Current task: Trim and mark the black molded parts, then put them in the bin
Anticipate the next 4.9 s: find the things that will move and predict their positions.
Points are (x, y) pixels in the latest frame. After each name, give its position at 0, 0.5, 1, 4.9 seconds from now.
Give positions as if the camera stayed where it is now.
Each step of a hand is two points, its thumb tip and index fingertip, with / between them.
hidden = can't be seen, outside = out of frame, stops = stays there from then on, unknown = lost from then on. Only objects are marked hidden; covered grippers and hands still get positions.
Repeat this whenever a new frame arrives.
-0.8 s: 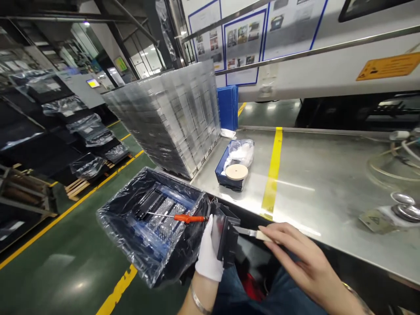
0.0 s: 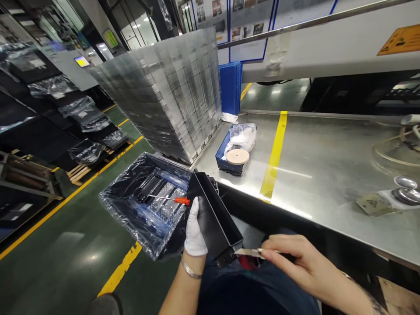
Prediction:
black molded plastic housing: (214, 219) (216, 220) (240, 241) (230, 242)
slim metal trimming knife: (255, 253) (269, 247) (260, 210) (258, 203)
left hand: (197, 200)/(211, 197) (201, 204)/(203, 201) (227, 214)/(243, 214) (220, 243)/(221, 225)
right hand: (261, 253)/(264, 272) (262, 249)/(269, 264) (247, 208)/(252, 215) (267, 217)/(255, 207)

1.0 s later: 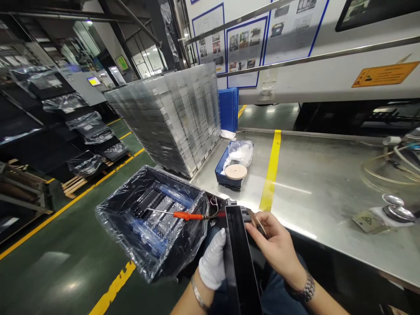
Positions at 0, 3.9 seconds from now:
black molded plastic housing: (240, 258) (230, 260)
left hand: (226, 229)/(243, 230) (220, 262)/(221, 242)
right hand: (246, 222)/(251, 231) (265, 232)/(254, 221)

